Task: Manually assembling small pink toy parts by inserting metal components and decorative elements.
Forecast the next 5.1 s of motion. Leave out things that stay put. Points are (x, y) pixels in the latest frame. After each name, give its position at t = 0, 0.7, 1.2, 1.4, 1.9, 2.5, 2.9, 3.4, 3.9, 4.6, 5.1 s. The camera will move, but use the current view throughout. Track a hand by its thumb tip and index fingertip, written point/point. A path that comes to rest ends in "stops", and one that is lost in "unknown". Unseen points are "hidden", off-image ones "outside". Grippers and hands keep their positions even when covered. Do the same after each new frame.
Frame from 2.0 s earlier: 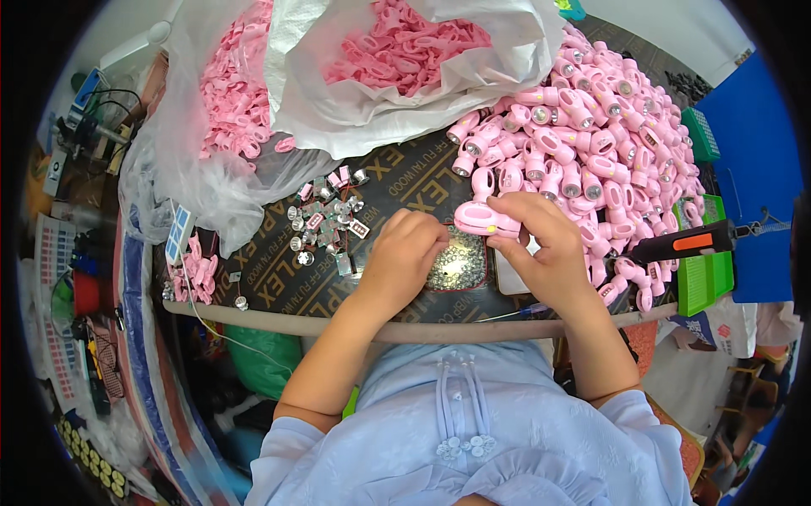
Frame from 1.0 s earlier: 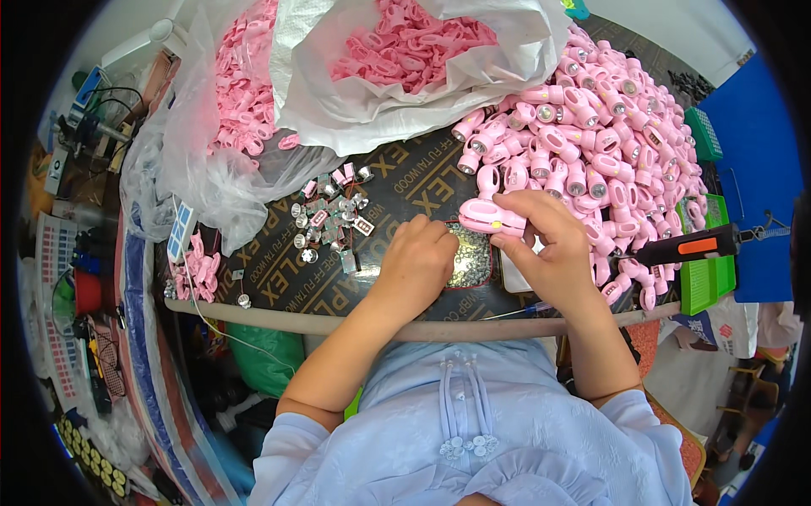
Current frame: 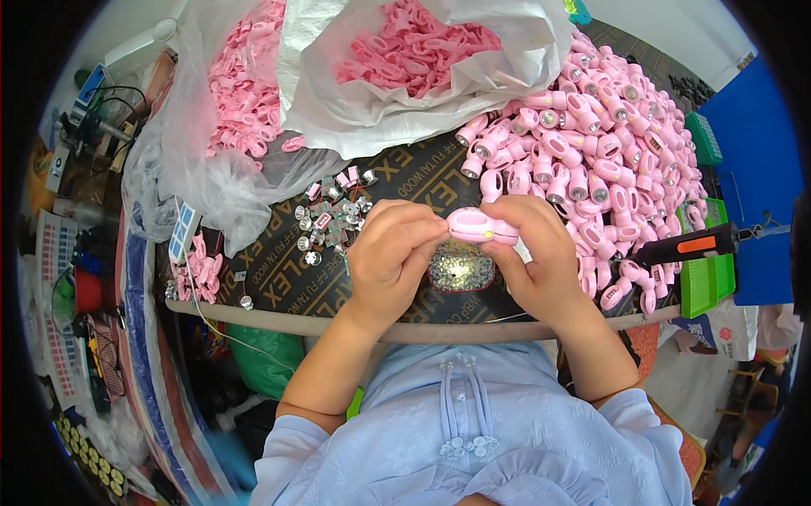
pink toy flashlight: (483, 228) (488, 229) (477, 224) (475, 225) (469, 212) (477, 221) (476, 225) (465, 228) hidden hidden hidden
left hand: (442, 237)/(441, 225) (469, 256)/(456, 219) (456, 243)/(434, 226) (458, 247)/(432, 230) (455, 233)/(443, 180) (470, 243)/(467, 194) (466, 246)/(466, 200) (449, 214)/(462, 226) (405, 237)/(407, 223) (438, 265)/(446, 248) (495, 309)/(506, 299)
right hand: (487, 244)/(491, 210) (493, 250)/(495, 213) (490, 240)/(490, 208) (490, 240)/(487, 211) (493, 225)/(471, 197) (482, 241)/(482, 199) (477, 241)/(483, 203) (470, 207)/(477, 209) (596, 109)/(611, 98) (560, 277)/(556, 276) (538, 247)/(528, 220)

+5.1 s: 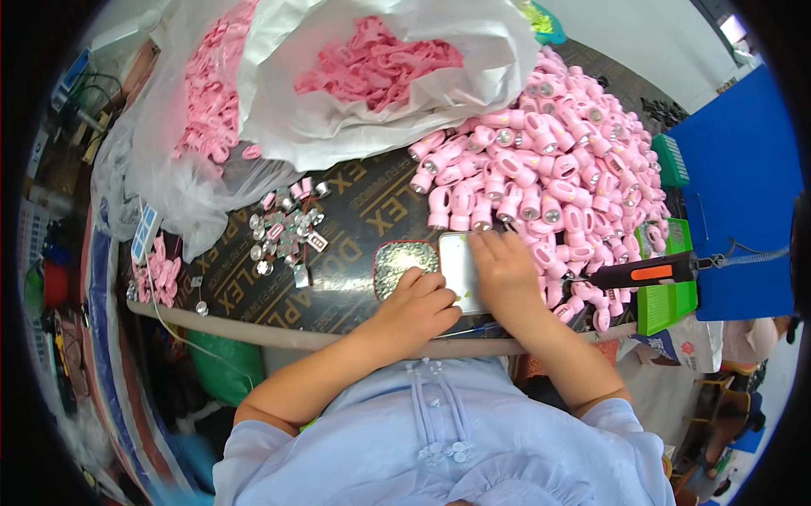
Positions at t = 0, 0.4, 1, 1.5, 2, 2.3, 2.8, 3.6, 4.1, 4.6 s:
shallow silver metal tray: (468, 272) (464, 270) (466, 272) (466, 282) (460, 289) (454, 291) (447, 293) stops
wired LED and battery module: hidden hidden hidden hidden hidden hidden hidden (400, 268) (435, 252) (461, 245)
pink flashlight shell half with battery slot: (251, 152) (251, 152) (251, 152) (251, 152) (251, 152) (251, 152) (251, 152) (251, 152) (251, 152) (279, 179)
left hand: (441, 325)/(452, 316) (435, 323)/(449, 311) (441, 286)/(441, 276) (429, 299)/(434, 291) (297, 230)/(293, 222) (296, 200)/(294, 189) (301, 198)/(308, 183) (391, 274)/(408, 236) (267, 182)/(264, 177) (256, 158)/(259, 148)
right hand: (487, 265)/(477, 239) (481, 278)/(470, 263) (496, 272)/(487, 262) (482, 297)/(475, 293) (455, 260)/(453, 256) (454, 256)/(455, 251) (467, 252)/(465, 243) (408, 274)/(398, 247) (438, 264)/(434, 247) (465, 252)/(455, 241)

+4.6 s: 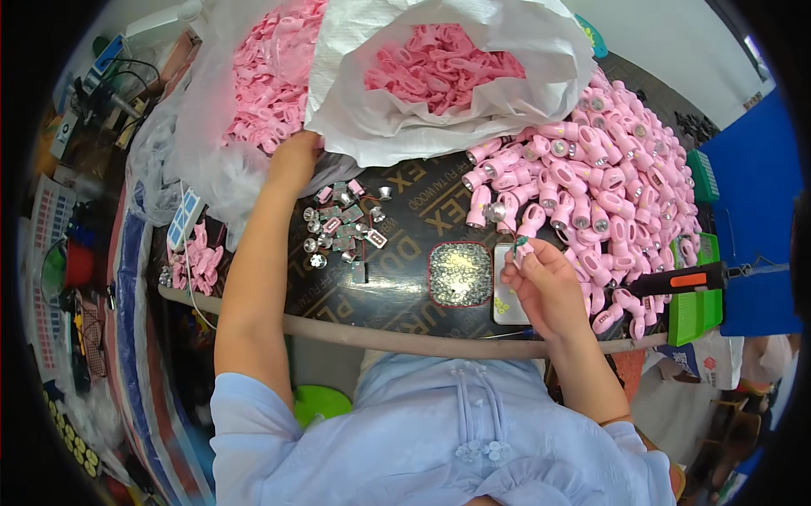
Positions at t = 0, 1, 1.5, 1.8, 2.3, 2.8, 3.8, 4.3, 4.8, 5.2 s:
wired LED and battery module: (523, 248) (468, 261) (465, 263) (467, 262) (465, 268) (455, 279) (463, 264) (454, 265) (438, 260) (462, 261)
pink flashlight shell half with battery slot: (346, 172) (459, 271) (460, 273) (462, 272) (460, 271) (458, 289) (458, 273) (449, 267) (434, 262) (458, 266)
left hand: (312, 150)/(314, 140) (438, 264)/(446, 251) (440, 274)/(445, 263) (439, 272)/(444, 262) (432, 265)/(436, 257) (446, 291)/(450, 283) (447, 279)/(441, 277) (451, 279)/(453, 255) (448, 265)/(446, 250) (459, 266)/(465, 248)
right hand: (527, 255)/(517, 244) (474, 273)/(472, 255) (472, 281)/(469, 258) (471, 278)/(468, 255) (465, 288)/(464, 252) (485, 248)/(475, 248) (473, 269)/(472, 261) (468, 276)/(468, 265) (530, 293)/(522, 280) (518, 296)/(516, 288)

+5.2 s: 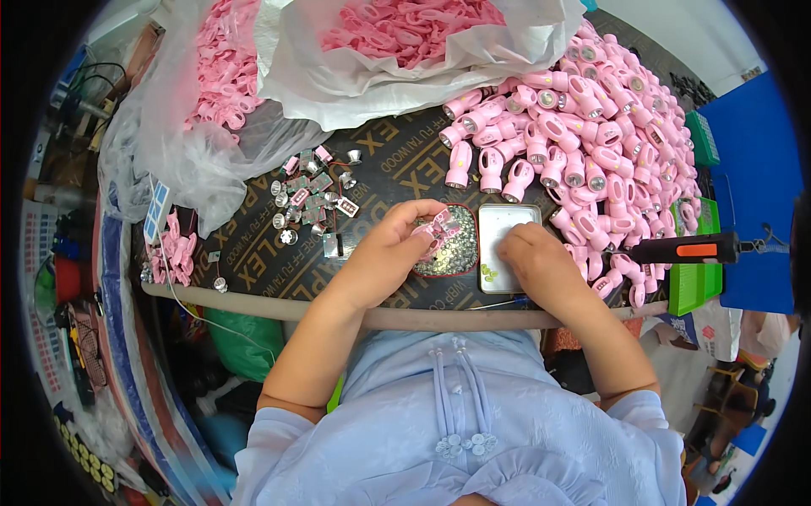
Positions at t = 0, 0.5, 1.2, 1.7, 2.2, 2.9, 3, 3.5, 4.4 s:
wired LED and battery module: (440, 225) (441, 223) (444, 224) (446, 218) (416, 204) (379, 202) (378, 204) (369, 219) (348, 227)
pink flashlight shell half with battery slot: (433, 233) (434, 231) (442, 234) (440, 228) (414, 212) (379, 209) (378, 211) (369, 225) (350, 233)
tiny yellow switch button: hidden (472, 234) hidden hidden hidden (386, 218) (385, 220) (377, 233) (357, 239)
left hand: (437, 231)/(443, 211) (431, 229)/(439, 211) (437, 228)/(451, 212) (432, 225)/(446, 207) (410, 213)/(418, 189) (384, 235)/(378, 187) (381, 239)/(375, 190) (371, 253)/(369, 206) (352, 255)/(344, 211)
right hand: (506, 261)/(503, 252) (475, 241)/(473, 229) (462, 249)/(461, 240) (471, 246)/(460, 234) (457, 233)/(436, 215) (388, 37)/(372, 15) (385, 34)/(367, 12) (402, 56)/(402, 44) (416, 188)/(400, 167)

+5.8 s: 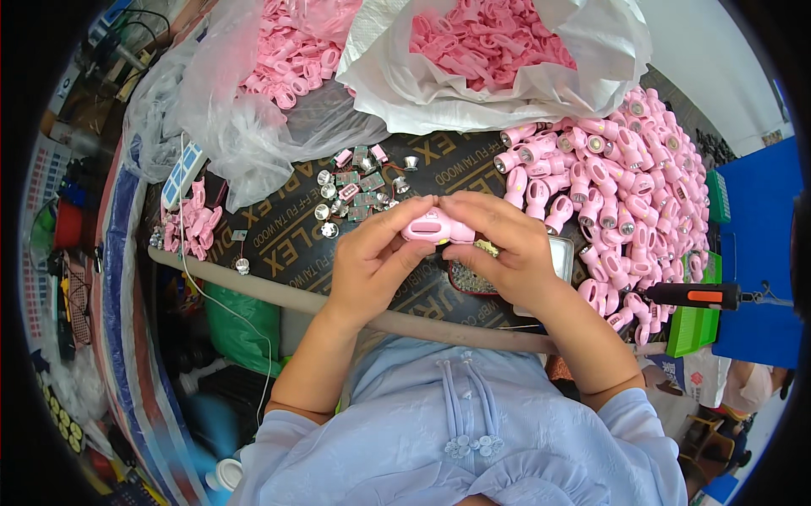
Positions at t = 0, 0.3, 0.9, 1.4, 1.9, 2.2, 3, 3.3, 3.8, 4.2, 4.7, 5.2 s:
pink flashlight shell half with battery slot: (437, 239) (436, 237) (479, 242) (499, 245) (488, 241) (486, 245) (479, 243) (480, 241) (481, 246) (479, 249) (485, 243) (521, 238)
pink flashlight cover half: (438, 226) (437, 222) (480, 228) (501, 229) (489, 226) (487, 228) (481, 229) (481, 227) (482, 233) (481, 236) (487, 232) (524, 226)
tiny yellow switch button: (444, 242) (443, 237) (488, 241) (505, 242) (494, 239) (492, 243) (490, 244) (487, 243) (487, 246) (486, 251) (490, 245) (526, 239)
left hand: (425, 245)/(424, 202) (407, 233)/(407, 192) (446, 230)/(459, 201) (476, 225)/(488, 206) (461, 221)/(475, 199) (458, 223)/(471, 200) (458, 235)/(468, 202) (453, 232)/(461, 197) (451, 232)/(463, 201) (448, 242)/(461, 211) (459, 232)/(471, 203) (466, 259)/(473, 254)
right hand: (451, 252)/(445, 204) (448, 251)/(445, 207) (483, 250)/(488, 207) (499, 261)/(511, 212) (498, 256)/(502, 215) (494, 262)/(500, 219) (504, 246)/(497, 220) (493, 256)/(494, 217) (492, 257)/(497, 218) (489, 258)/(493, 221) (495, 254)/(500, 220) (526, 256)/(535, 212)

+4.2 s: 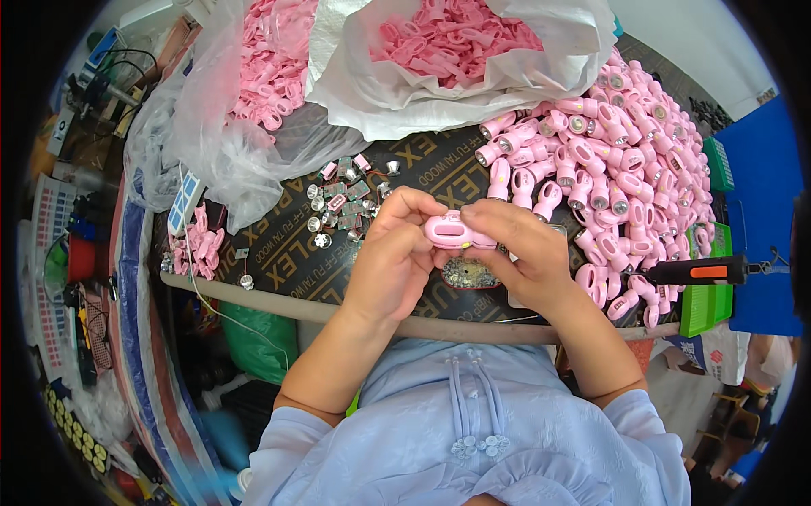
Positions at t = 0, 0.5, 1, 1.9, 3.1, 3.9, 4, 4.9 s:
pink flashlight shell half with battery slot: (459, 244) (467, 238) (505, 229) (503, 232) (500, 243) (484, 220) (489, 222) hidden
pink flashlight cover half: (459, 231) (467, 226) (507, 216) (504, 221) (503, 229) (485, 207) (489, 209) hidden
tiny yellow switch button: (465, 245) (472, 239) (511, 229) (508, 233) (494, 237) hidden hidden hidden
left hand: (427, 241)/(436, 208) (439, 230)/(448, 200) (457, 256)/(463, 250) (457, 229)/(463, 219) (479, 255)/(493, 213) (471, 209)/(482, 202) (480, 239)/(475, 199) (388, 177)/(386, 157)
right hand: (471, 252)/(468, 215) (480, 247)/(477, 213) (513, 247)/(517, 201) (506, 241)/(512, 210) (498, 255)/(505, 213) (508, 228)/(494, 195) (506, 228)/(496, 195) (546, 151)/(554, 122)

